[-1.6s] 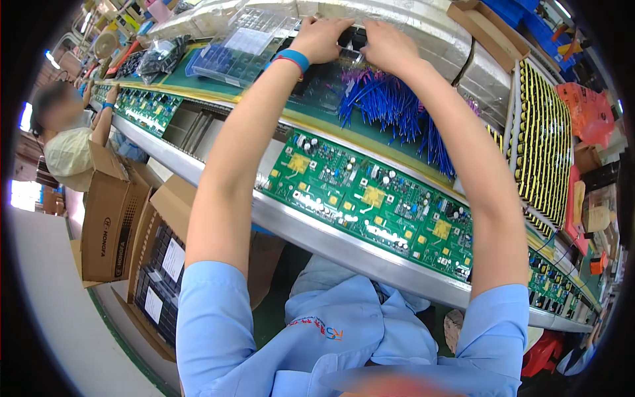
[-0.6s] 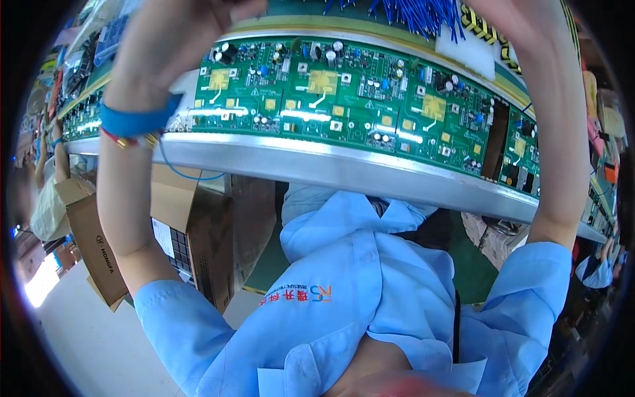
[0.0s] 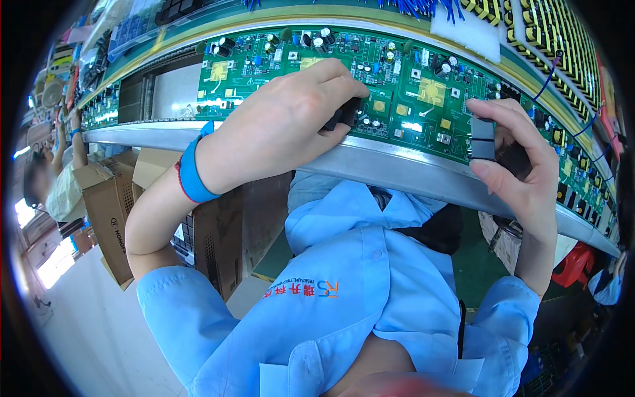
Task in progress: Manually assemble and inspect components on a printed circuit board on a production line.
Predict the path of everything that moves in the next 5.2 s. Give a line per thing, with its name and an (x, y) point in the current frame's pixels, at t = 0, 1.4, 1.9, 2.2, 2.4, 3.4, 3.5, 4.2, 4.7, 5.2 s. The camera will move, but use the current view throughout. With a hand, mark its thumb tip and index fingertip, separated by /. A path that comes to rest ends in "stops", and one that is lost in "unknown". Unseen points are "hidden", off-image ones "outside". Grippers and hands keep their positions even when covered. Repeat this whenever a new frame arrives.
black relay: (342, 114) (359, 121) stops
black relay: (482, 139) (429, 131) (429, 131) (429, 131) (429, 131) (429, 131) (429, 131) (429, 131) (429, 131) hidden
black relay: hidden (283, 99) (302, 109) (302, 104) (304, 106) (318, 116) (316, 116) (296, 114) stops
black relay: (513, 161) (492, 149) (514, 163) (487, 150) (479, 150) (484, 158) (485, 159) hidden hidden hidden
left hand: (336, 126)/(364, 94) (293, 122)/(312, 71) (293, 124)/(317, 91) (288, 125)/(306, 87) (291, 125)/(310, 88) (334, 131)/(345, 102) (338, 129)/(349, 101) (185, 12)/outside (182, 18)/outside (119, 37)/(135, 25)
right hand: (473, 169)/(472, 109) (471, 180)/(479, 120) (515, 187)/(507, 136) (482, 171)/(479, 118) (480, 172)/(474, 123) (484, 162)/(478, 103) (471, 106)/(457, 49) outside outside (236, 99)/(222, 69)

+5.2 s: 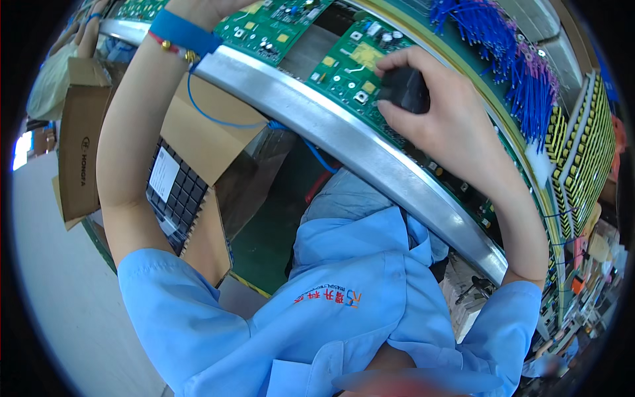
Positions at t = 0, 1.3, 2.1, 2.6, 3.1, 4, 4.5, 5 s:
black relay: (394, 87) (386, 115) (386, 107) (389, 117) stops
black relay: hidden hidden (346, 26) (355, 18) (207, 6) (234, 22) (256, 33) (267, 38)
black relay: (413, 91) (404, 125) (409, 126) (505, 132) (491, 108) (264, 34) (287, 48) (297, 57)
left hand: outside (333, 89)/(356, 78) (356, 40)/outside (334, 36)/outside (219, 11)/outside (224, 29)/(234, 20) (249, 45)/(264, 32) (253, 47)/(267, 33)
right hand: (388, 106)/(389, 64) (389, 130)/(401, 110) (391, 125)/(401, 108) (483, 139)/(477, 104) (483, 121)/(474, 79) (263, 43)/(267, 19) (293, 53)/(299, 38) (300, 64)/(304, 47)

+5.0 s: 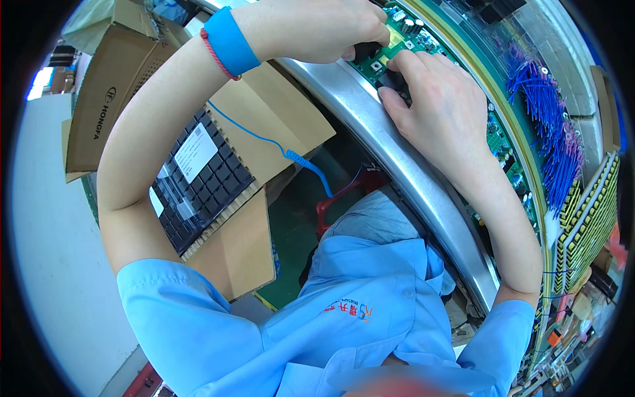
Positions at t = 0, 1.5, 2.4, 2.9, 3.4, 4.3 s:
black relay: (366, 50) (344, 46) (344, 46) hidden hidden hidden
black relay: (393, 81) (375, 75) (375, 75) hidden hidden hidden
yellow and black transformer: hidden hidden (572, 213) (554, 260) (534, 262) (533, 261)
left hand: (347, 52)/(365, 43) outside outside (563, 193)/(567, 201) (576, 194)/(583, 199) (556, 227)/(560, 231)
right hand: (392, 88)/(402, 74) (554, 213)/(564, 199) (567, 223)/(574, 212) (558, 269)/(557, 246) (530, 270)/(541, 262) (534, 272)/(543, 261)

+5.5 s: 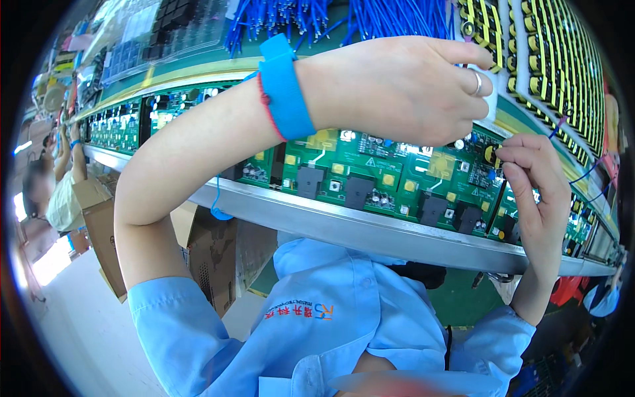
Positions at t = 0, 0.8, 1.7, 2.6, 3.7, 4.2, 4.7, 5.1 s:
green circuit board: (451, 181) (451, 181) (451, 181) (451, 181) (450, 169) (468, 195) (542, 227) (572, 226)
green circuit board: (345, 169) (345, 169) (345, 169) (345, 169) (350, 124) (377, 136) (501, 169) (542, 188)
green circuit board: (253, 167) (253, 167) (253, 167) (253, 167) (253, 167) (253, 167) (257, 113) (238, 114)
green circuit board: (174, 126) (174, 126) (174, 126) (174, 126) (174, 126) (174, 126) (190, 115) (178, 115)
yellow and black transformer: (493, 156) hidden hidden hidden (472, 152) (472, 152) hidden hidden
yellow and black transformer: hidden (398, 121) (385, 116) stops
blue wire with pink terminal: hidden hidden (368, 65) hidden hidden hidden hidden (566, 147)
left hand: (442, 117)/(442, 113) outside (285, 46)/(286, 57) (292, 48)/(276, 50) (288, 76)/(303, 71) (154, 93)/(152, 89) (148, 134)/(144, 136) (149, 131)/(147, 135)
right hand: (509, 167)/(506, 156) (416, 140)/(396, 101) (409, 128)/(388, 91) (424, 142)/(404, 95) (297, 197)/(294, 180) (336, 197)/(320, 179) (462, 198)/(449, 179) (509, 209)/(501, 188)

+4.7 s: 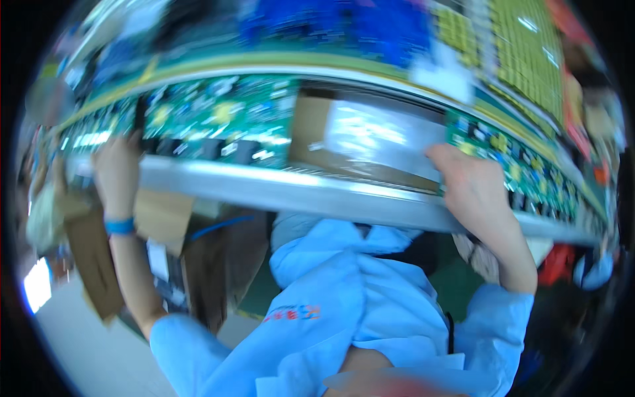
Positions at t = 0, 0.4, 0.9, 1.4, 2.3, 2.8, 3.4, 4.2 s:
green circuit board: (521, 184) (547, 183) (570, 199) hidden hidden hidden hidden hidden
green circuit board: (476, 144) (513, 158) (504, 176) (504, 176) (504, 176) (504, 176) hidden hidden
green circuit board: (243, 119) (222, 122) (382, 136) (433, 147) stops
green circuit board: (174, 124) (161, 125) (277, 128) (337, 133) (343, 136) stops
yellow and black transformer: hidden hidden hidden (437, 11) (441, 15) (459, 38) (475, 136) (469, 129)
left hand: (131, 144)/(126, 146) (131, 142)/(129, 147) (227, 146)/(221, 152) (279, 142)/(273, 146) (184, 21)/(185, 2) (177, 19)/(176, 1) (377, 12)/(392, 15) (430, 33)/(439, 33)
right hand: (447, 174)/(434, 158) (488, 180)/(478, 163) (527, 118)/(527, 106) (443, 39)/(436, 23) (452, 43)/(442, 25) (461, 47)/(456, 27) (479, 148)/(475, 125) (482, 138)/(473, 117)

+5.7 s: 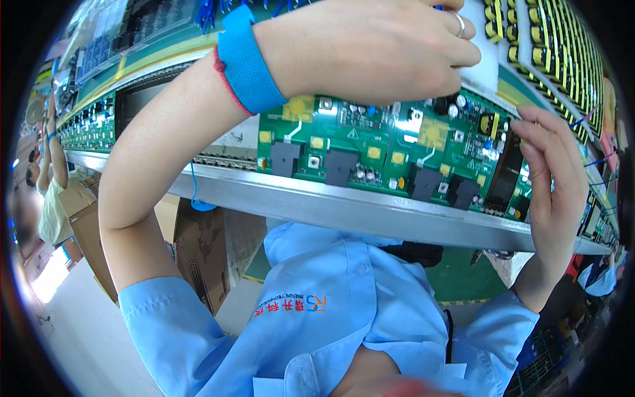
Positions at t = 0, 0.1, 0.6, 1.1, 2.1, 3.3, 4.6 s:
green circuit board: (446, 149) (446, 149) (446, 149) (446, 149) hidden (514, 179) hidden
green circuit board: (325, 139) (325, 139) (325, 139) (325, 139) (325, 139) (432, 108) hidden
green circuit board: (97, 124) (97, 124) (97, 124) (97, 124) (97, 124) (97, 124) (142, 115)
yellow and black transformer: hidden hidden (403, 93) (371, 83) hidden hidden hidden
left hand: (434, 83)/(416, 77) (436, 60)/(436, 60) outside outside (278, 38)/(276, 45) (62, 138)/(50, 112) (111, 135)/(111, 139)
right hand: (526, 140)/(515, 123) (528, 143)/(519, 127) (424, 110)/(396, 74) (390, 96)/(358, 55) (366, 137)/(332, 92) (375, 154)/(352, 134) (521, 140)/(515, 124)

